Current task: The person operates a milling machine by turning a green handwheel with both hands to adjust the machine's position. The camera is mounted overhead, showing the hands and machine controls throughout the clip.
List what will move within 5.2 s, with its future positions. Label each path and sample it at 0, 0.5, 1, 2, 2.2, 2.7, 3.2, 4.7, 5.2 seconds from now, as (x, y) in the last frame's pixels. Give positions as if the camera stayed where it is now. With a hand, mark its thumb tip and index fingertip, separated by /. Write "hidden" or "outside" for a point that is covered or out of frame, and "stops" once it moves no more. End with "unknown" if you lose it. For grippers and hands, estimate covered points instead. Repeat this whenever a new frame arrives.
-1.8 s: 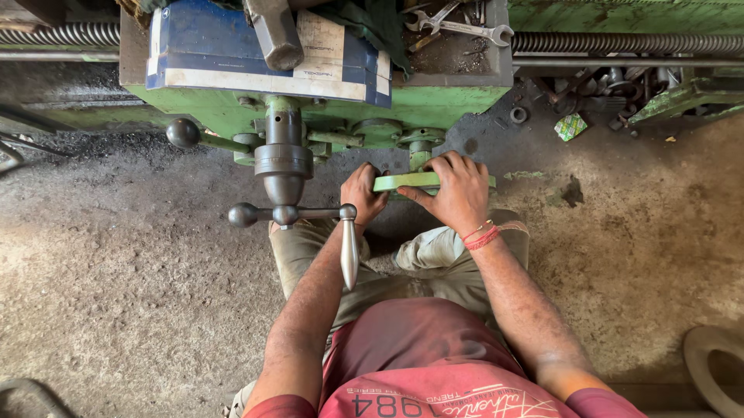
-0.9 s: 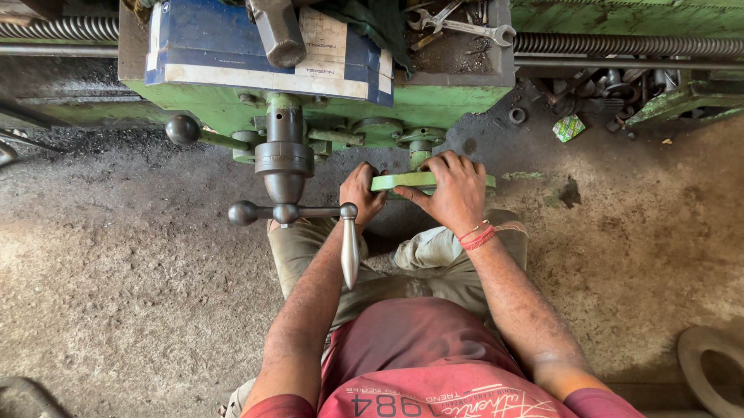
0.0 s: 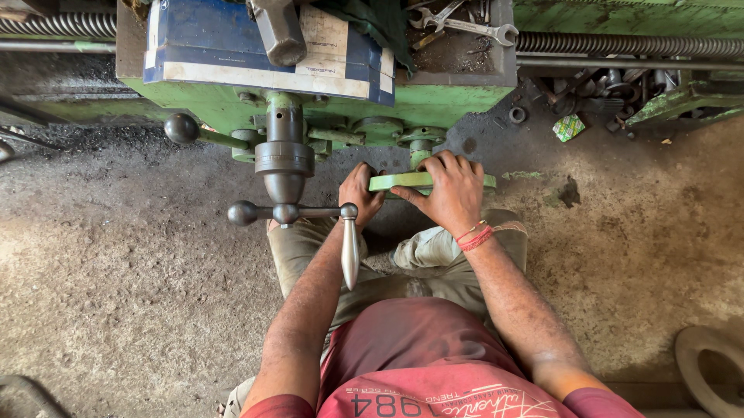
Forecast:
right hand: (391, 193)/(425, 171) (390, 194)/(423, 172) (389, 194)/(423, 171) (385, 192)/(419, 170) (384, 194)/(419, 170) (384, 192)/(418, 169) (381, 192)/(415, 170) (377, 191)/(407, 170) (378, 192)/(409, 171)

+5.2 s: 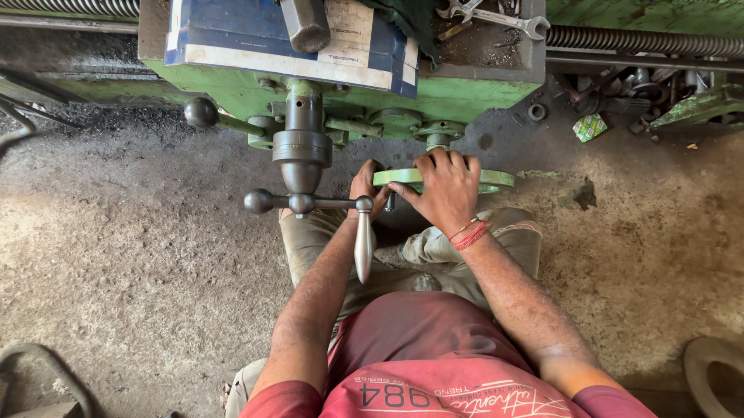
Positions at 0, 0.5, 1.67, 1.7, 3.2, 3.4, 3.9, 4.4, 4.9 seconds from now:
green handwheel: (437, 178) (436, 177) (451, 188) (451, 187) (432, 185) stops
left hand: (392, 179)/(379, 173) (390, 177)/(378, 172) (402, 185)/(396, 170) (403, 185)/(397, 172) (386, 179)/(373, 179) stops
right hand: (390, 186)/(422, 167) (388, 186)/(419, 166) (388, 188)/(404, 149) (390, 189)/(406, 150) (422, 195)/(449, 175) (420, 194)/(448, 175) (416, 193)/(447, 177) stops

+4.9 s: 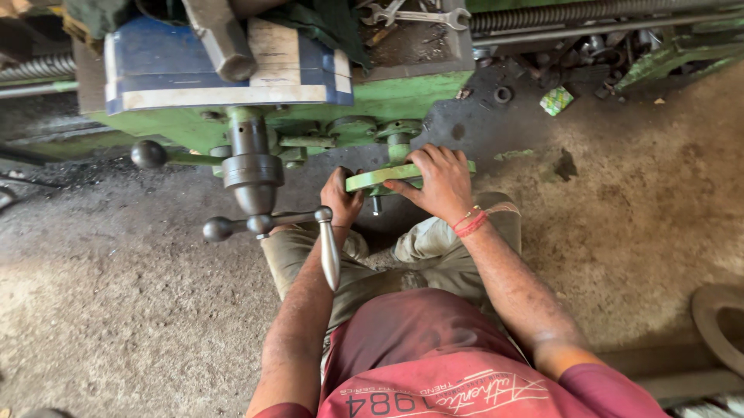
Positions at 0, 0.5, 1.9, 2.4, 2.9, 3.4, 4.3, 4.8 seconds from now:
right hand: (385, 185)/(413, 165) (382, 185)/(410, 165) (376, 187)/(402, 166) (376, 186)/(402, 166) (373, 188)/(401, 166) (371, 188)/(398, 165) stops

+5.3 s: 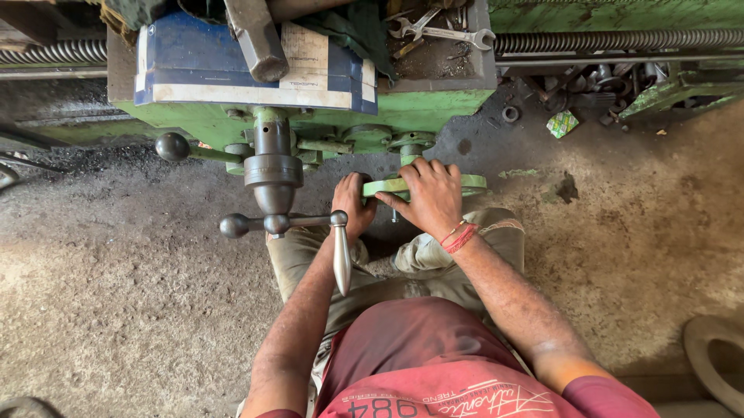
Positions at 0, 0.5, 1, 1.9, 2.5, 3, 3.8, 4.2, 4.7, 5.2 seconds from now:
left hand: (373, 195)/(367, 182) (389, 193)/(384, 174) (389, 190)/(378, 179) (392, 192)/(373, 184) (392, 193)/(372, 184) (390, 194)/(371, 183) (387, 195)/(365, 184) (388, 195)/(366, 184) (380, 196)/(364, 183) (380, 193)/(360, 183)
right hand: (377, 198)/(405, 175) (381, 197)/(402, 174) (380, 196)/(400, 173) (417, 194)/(444, 180) (416, 194)/(444, 179) (415, 195)/(443, 178) (407, 196)/(433, 179) stops

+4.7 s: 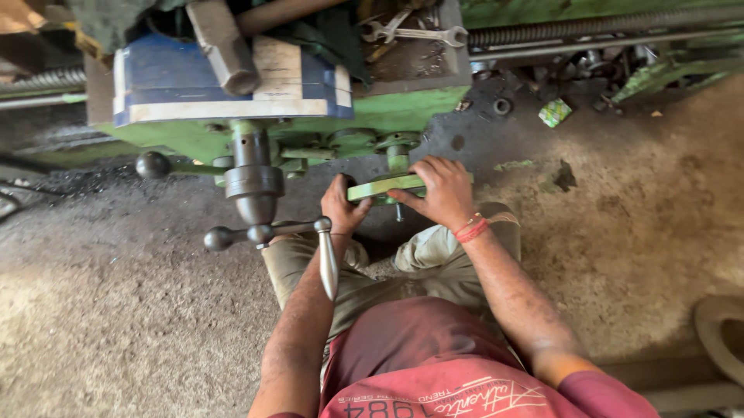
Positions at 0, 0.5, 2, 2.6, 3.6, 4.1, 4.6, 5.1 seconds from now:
right hand: (388, 193)/(415, 176) (386, 195)/(412, 173) (380, 197)/(408, 175) (378, 197)/(405, 175) (375, 198)/(401, 176) stops

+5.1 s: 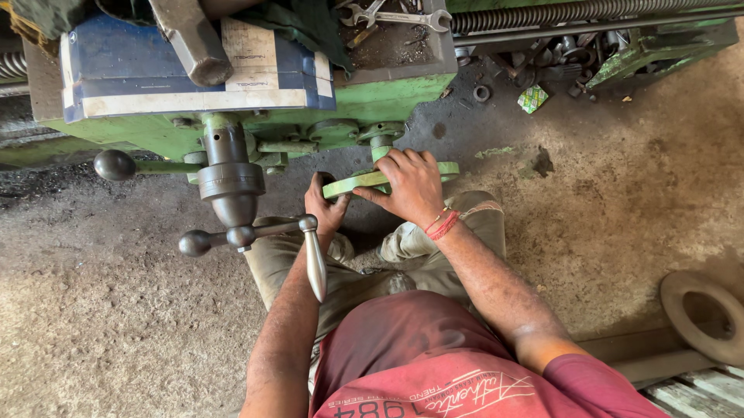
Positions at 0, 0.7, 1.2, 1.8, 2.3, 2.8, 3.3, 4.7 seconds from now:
right hand: (356, 194)/(382, 170) (353, 193)/(379, 173) (352, 195)/(377, 173) (350, 195)/(375, 173) (348, 195)/(373, 174) (348, 194)/(370, 172) (391, 186)/(407, 162) (406, 182)/(422, 160)

